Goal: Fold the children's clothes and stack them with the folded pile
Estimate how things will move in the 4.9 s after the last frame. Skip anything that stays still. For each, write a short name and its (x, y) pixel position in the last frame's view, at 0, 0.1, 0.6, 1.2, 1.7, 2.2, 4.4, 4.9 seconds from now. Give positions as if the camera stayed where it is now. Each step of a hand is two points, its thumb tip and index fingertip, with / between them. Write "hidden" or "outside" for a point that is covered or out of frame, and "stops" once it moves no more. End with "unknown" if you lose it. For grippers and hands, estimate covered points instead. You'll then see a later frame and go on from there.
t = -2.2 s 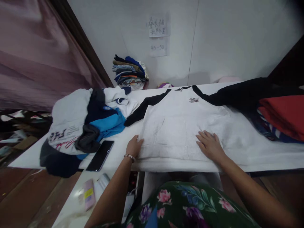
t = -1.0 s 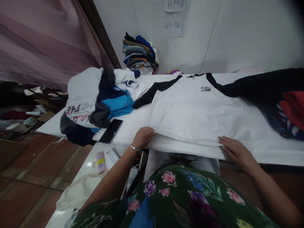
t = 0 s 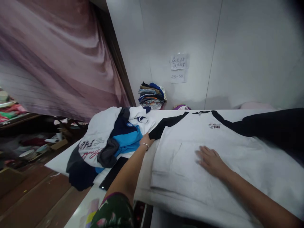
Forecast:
white hoodie with black sleeves: (197, 151) (196, 149) (193, 146) (195, 148) (199, 146) (199, 146) hidden (199, 145)
left hand: (154, 139)/(149, 135) (154, 139)/(150, 136) (138, 103)/(138, 100) (168, 126)/(164, 124) (172, 135)/(170, 129) (176, 145)/(173, 138) (200, 148)/(195, 140) (200, 149)/(197, 140)
right hand: (198, 162)/(196, 152) (199, 163)/(196, 153) (200, 165)/(196, 153) (199, 163)/(196, 152) (197, 161)/(195, 151) (280, 180)/(285, 173) unknown

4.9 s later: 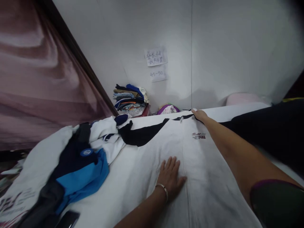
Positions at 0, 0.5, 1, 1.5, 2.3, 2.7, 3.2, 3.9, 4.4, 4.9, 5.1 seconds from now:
white hoodie with black sleeves: (185, 166) (186, 167) (188, 169) (187, 168) (190, 172) stops
right hand: (191, 111)/(193, 115) (195, 144)/(195, 147) (188, 126)/(193, 130) (193, 104)/(196, 95) (245, 167)/(240, 157) outside outside outside/(234, 203) (194, 194)/(195, 173) (242, 185)/(247, 172) (228, 172)/(232, 161)

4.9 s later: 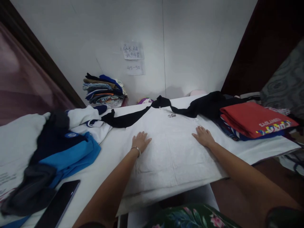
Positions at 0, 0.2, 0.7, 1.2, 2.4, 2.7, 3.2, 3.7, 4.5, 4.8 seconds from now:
left hand: (149, 139)/(146, 134) (142, 139)/(136, 135) (142, 141)/(137, 136) (150, 125)/(146, 122) (131, 146)/(127, 141) (131, 149)/(127, 144) unknown
right hand: (193, 134)/(196, 129) (187, 129)/(189, 125) (188, 123)/(191, 120) (188, 124)/(190, 120) (193, 137)/(192, 132) (198, 144)/(196, 139) (189, 154)/(187, 147) (178, 162)/(173, 154) (177, 175)/(171, 164) (213, 155)/(211, 150)

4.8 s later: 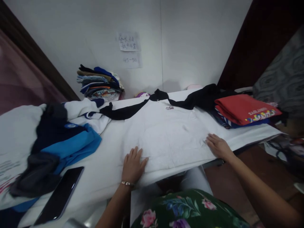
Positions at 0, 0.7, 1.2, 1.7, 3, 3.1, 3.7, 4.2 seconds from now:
left hand: (145, 159)/(141, 150) (145, 157)/(141, 150) (156, 152)/(154, 146) (184, 141)/(182, 140) (147, 131)/(144, 127) stops
right hand: (207, 142)/(205, 138) (209, 137)/(206, 135) (192, 127)/(192, 128) (194, 126)/(194, 128) (183, 131)/(183, 127) (182, 127)/(182, 123) (190, 117)/(189, 115) (195, 103)/(195, 100)

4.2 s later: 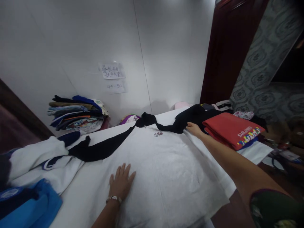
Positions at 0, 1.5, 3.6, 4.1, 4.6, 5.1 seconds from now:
white hoodie with black sleeves: (157, 163) (158, 166) (158, 163) (157, 166) (159, 166) (157, 170)
left hand: (132, 173)/(129, 165) (100, 153)/(100, 157) (62, 158)/(75, 151) (97, 164)/(106, 163) (108, 173)/(113, 169) (99, 212)/(99, 208)
right hand: (185, 127)/(185, 123) (180, 144)/(181, 138) (180, 145)/(179, 139) (174, 145)/(173, 142) (131, 166)/(129, 168) (144, 120)/(144, 117)

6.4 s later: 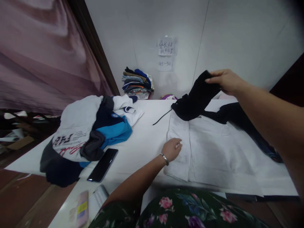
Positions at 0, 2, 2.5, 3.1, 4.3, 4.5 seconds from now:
white hoodie with black sleeves: (202, 141) (194, 137) stops
right hand: (207, 83)/(204, 80) (167, 168)/(162, 166) unknown

